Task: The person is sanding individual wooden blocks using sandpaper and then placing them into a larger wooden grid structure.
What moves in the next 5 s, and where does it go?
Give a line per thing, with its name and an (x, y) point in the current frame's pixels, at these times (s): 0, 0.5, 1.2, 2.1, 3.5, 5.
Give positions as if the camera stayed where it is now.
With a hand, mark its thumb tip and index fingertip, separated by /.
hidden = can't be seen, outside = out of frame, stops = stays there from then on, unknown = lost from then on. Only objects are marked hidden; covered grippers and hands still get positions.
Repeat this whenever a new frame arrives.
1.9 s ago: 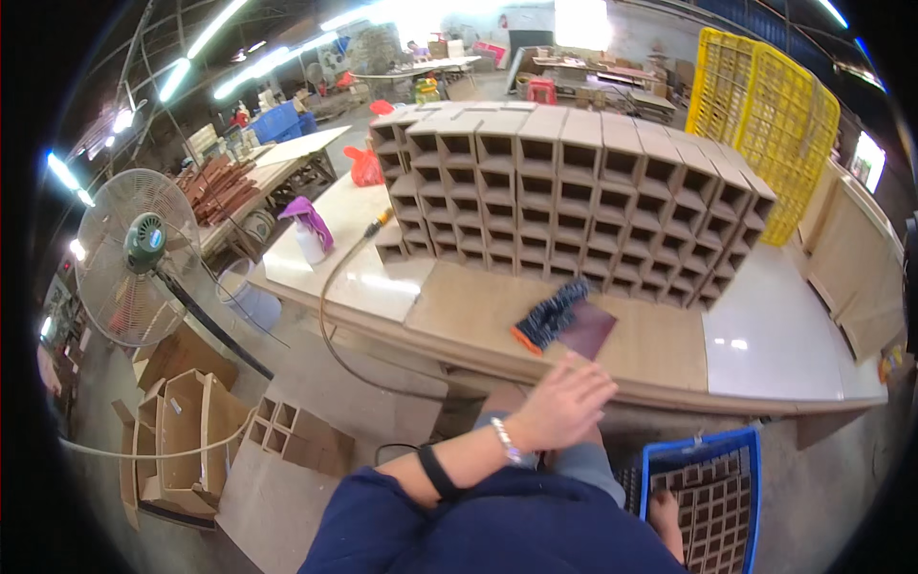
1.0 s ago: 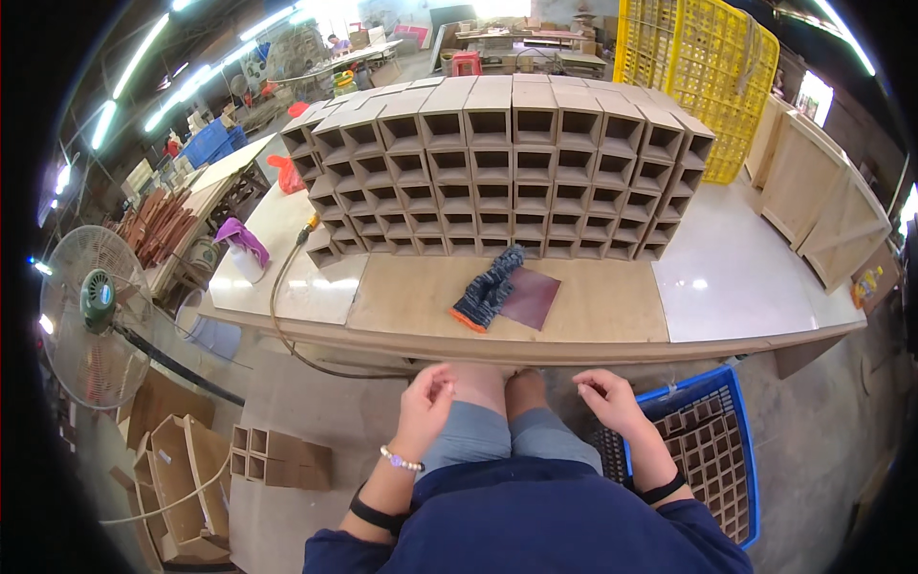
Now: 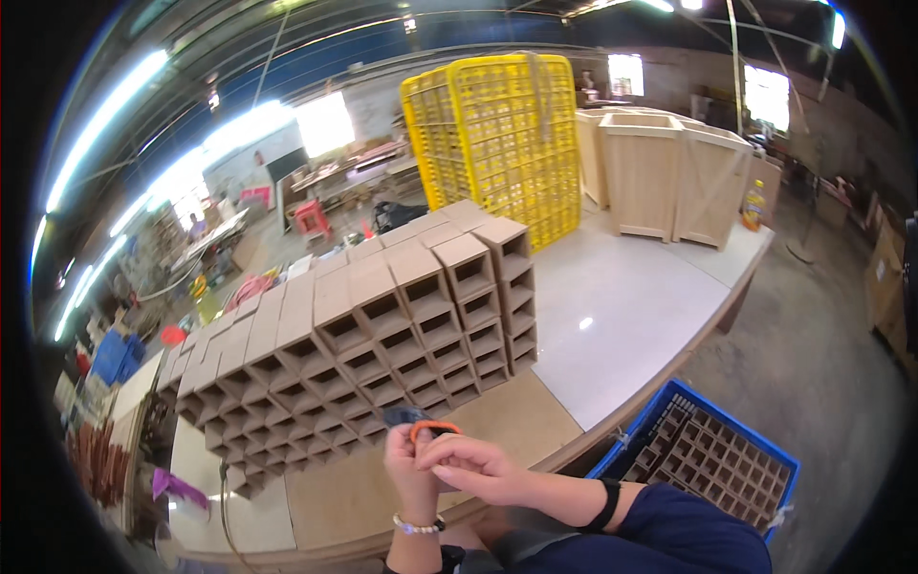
dark knit glove with orange cuff: (412, 422) (384, 462) (478, 412) (476, 422) (479, 414) (504, 415)
left hand: (418, 428)/(418, 428) (441, 453)/(436, 463) (545, 463)/(535, 471) (541, 476)/(526, 486) (497, 479)/(500, 493) (521, 472)/(502, 479)
right hand: (442, 473)/(423, 465) (426, 469)/(416, 461) (450, 414)/(433, 396) (460, 369)/(409, 400) (489, 363)/(450, 333) (453, 387)/(465, 347)

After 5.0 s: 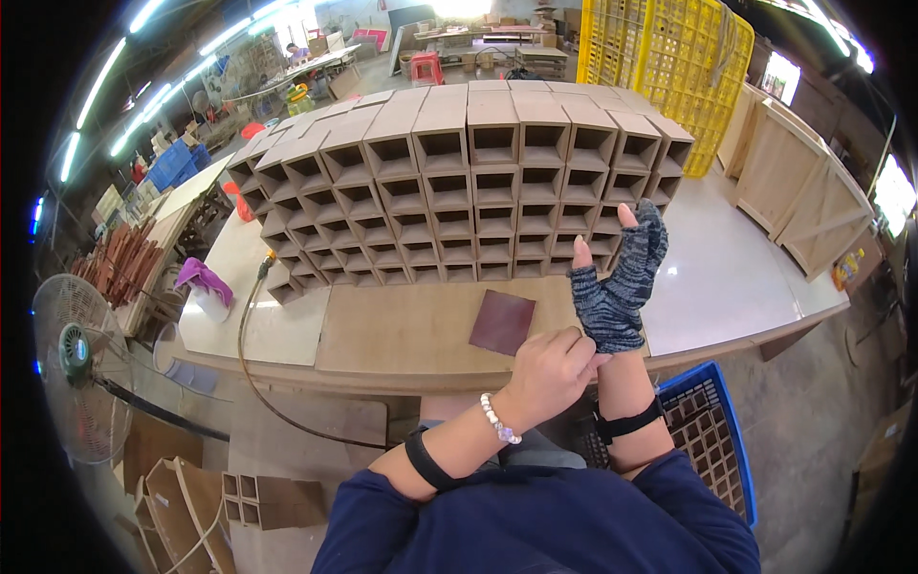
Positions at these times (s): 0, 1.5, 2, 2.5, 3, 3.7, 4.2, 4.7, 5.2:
maroon sandpaper sheet: (502, 321) (496, 355) (512, 337) (526, 342) (515, 313) (546, 318) (559, 314) (576, 319) (560, 311)
hollow square wooden block: (284, 286) (284, 286) (280, 284) (306, 330) (468, 345) (497, 352) (495, 346) (499, 348) (504, 343)
left hand: (604, 361)/(584, 359) (414, 319)/(412, 321) (278, 280)/(282, 287) (283, 338)/(292, 328) (457, 342)/(468, 338) (475, 346)/(483, 342) (481, 349)/(487, 345) (489, 353)/(492, 351) (502, 358)/(502, 358)
right hand: (585, 243)/(622, 206) (518, 339)/(508, 327) (530, 338)/(513, 323) (543, 337)/(528, 321) (496, 355)/(477, 334) (515, 332)/(506, 318) (533, 339)/(520, 320) (536, 339)/(525, 321) (544, 336)/(533, 308)

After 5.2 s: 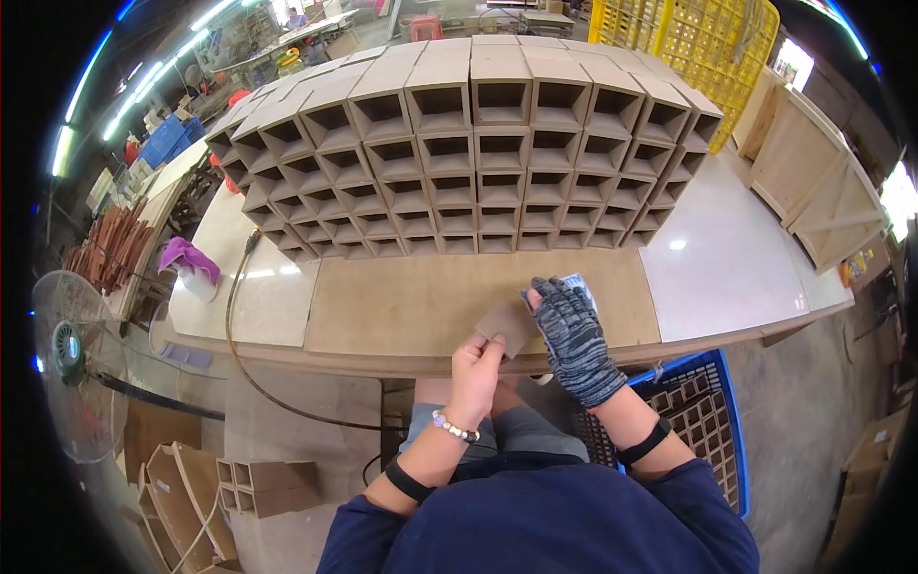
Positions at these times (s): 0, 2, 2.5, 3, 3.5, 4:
maroon sandpaper sheet: (568, 291) (572, 291) (565, 291) (534, 297) stops
hollow square wooden block: (506, 327) (492, 320) (492, 322) (479, 325) stops
left hand: (502, 341)/(503, 340) (507, 346)/(494, 354) (505, 351)/(493, 360) (505, 356)/(493, 364) (468, 324)/(478, 323) (498, 358)/(488, 333)
right hand: (549, 318)/(538, 287) (532, 303)/(528, 283) (523, 312)/(516, 291) (517, 323)/(502, 299) (547, 313)/(543, 277) (506, 321)/(485, 297)

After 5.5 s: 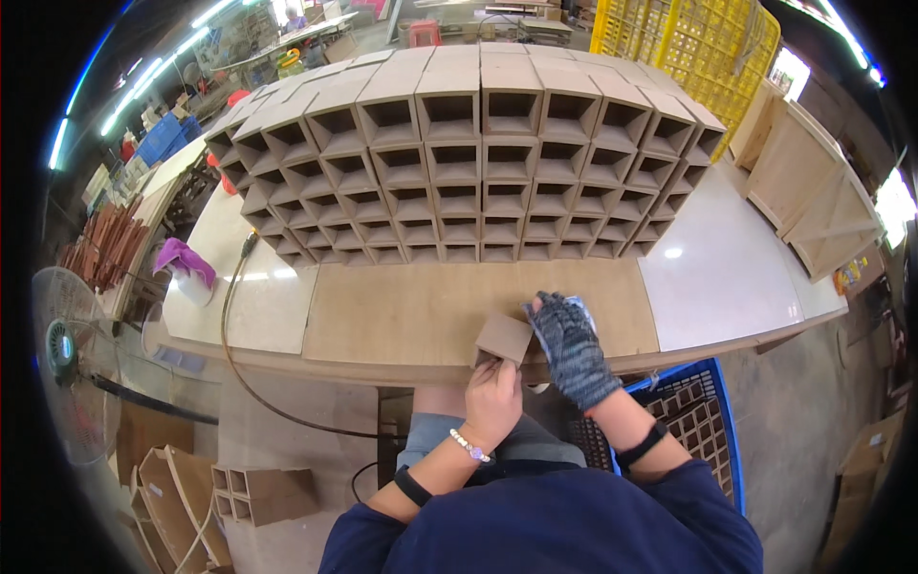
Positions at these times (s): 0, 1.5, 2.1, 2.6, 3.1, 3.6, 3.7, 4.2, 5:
maroon sandpaper sheet: (572, 309) (555, 310) (545, 295) (572, 294) (530, 313) (531, 302) (532, 307) (538, 317) (507, 341)
hollow square wooden block: (503, 342) (522, 338) (519, 324) (506, 337) (481, 340) (493, 334) (480, 336) (478, 347) (463, 360)
left hand: (512, 378)/(513, 360) (536, 374)/(534, 354) (530, 366)/(527, 341) (513, 349)/(507, 345) (507, 366)/(497, 365) (507, 366)/(495, 369) (505, 365)/(494, 367) (455, 336)/(467, 339) (454, 327)/(467, 335)
right hand: (535, 330)/(526, 313) (543, 327)/(542, 297) (539, 313)/(536, 290) (583, 315)/(567, 278) (511, 333)/(502, 312) (525, 318)/(513, 293) (510, 332)/(498, 305) (523, 354)/(501, 334) (502, 380)/(479, 359)

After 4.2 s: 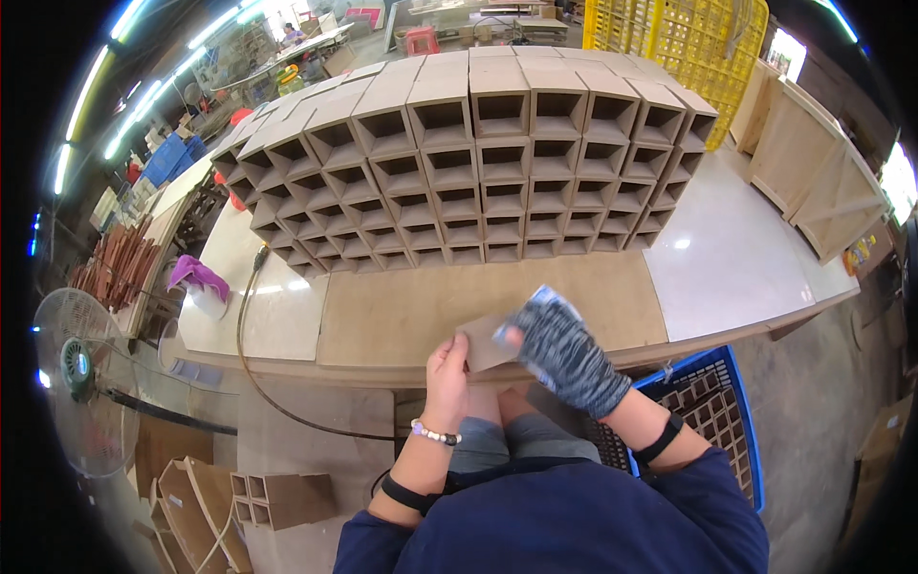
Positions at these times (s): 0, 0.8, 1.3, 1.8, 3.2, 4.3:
maroon sandpaper sheet: (542, 311) (513, 337) (510, 324) (533, 305) (518, 306) (541, 296)
hollow square wooden block: (486, 344) (473, 358) (475, 362) (483, 350) (479, 338) (478, 346)
left hand: (463, 334)/(475, 337) (463, 326)/(475, 334) (458, 331)/(469, 328) (471, 334)/(475, 329) (479, 359)/(473, 330) (429, 329)/(457, 318)
right hand: (530, 348)/(506, 329) (510, 375)/(487, 355) (513, 347)/(486, 320) (508, 337)/(496, 321) (527, 321)/(510, 292) (560, 324)/(539, 285)

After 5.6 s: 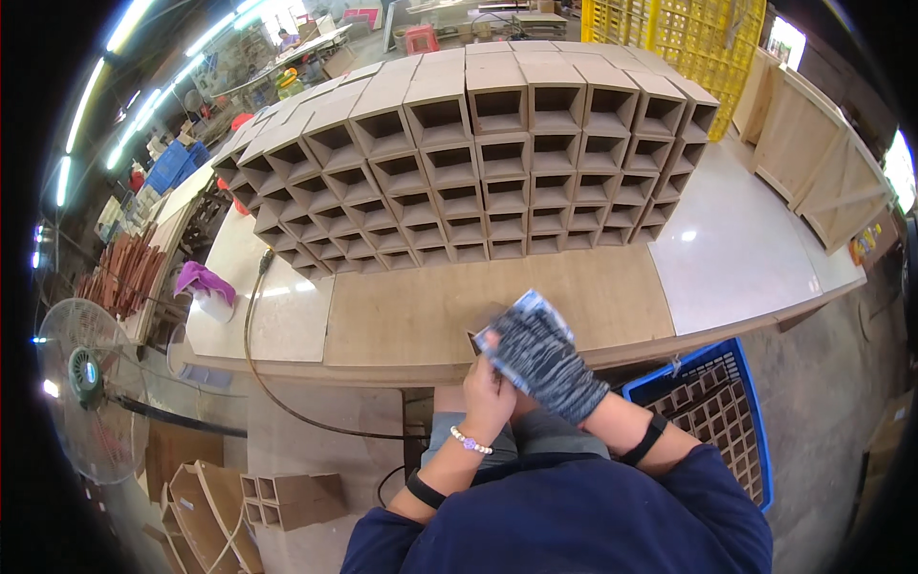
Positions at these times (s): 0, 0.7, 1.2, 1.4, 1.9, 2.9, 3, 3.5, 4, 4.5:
maroon sandpaper sheet: (525, 319) (528, 323) (576, 280) (540, 307) (547, 300) (527, 318) (562, 287) (537, 303) (520, 329) (511, 334)
hollow square wooden block: (482, 333) (485, 339) (500, 340) (485, 332) (483, 335) (480, 353) (496, 363) (495, 361) (480, 367) (473, 353)
left hand: (511, 364)/(501, 349) (516, 368)/(509, 354) (496, 347)/(503, 344) (502, 353)/(505, 344) (504, 364)/(497, 364) (452, 331)/(477, 329) (456, 334)/(480, 338) (459, 329)/(482, 333) (458, 336)/(473, 333) (455, 340)/(472, 337)
right hand: (512, 350)/(503, 326) (521, 344)/(511, 318) (583, 306)/(573, 259) (530, 345)/(510, 312) (521, 331)/(506, 311) (518, 365)/(496, 352) (536, 313)/(519, 293) (519, 350)/(501, 325) (512, 373)/(489, 352) (506, 376)/(478, 357)

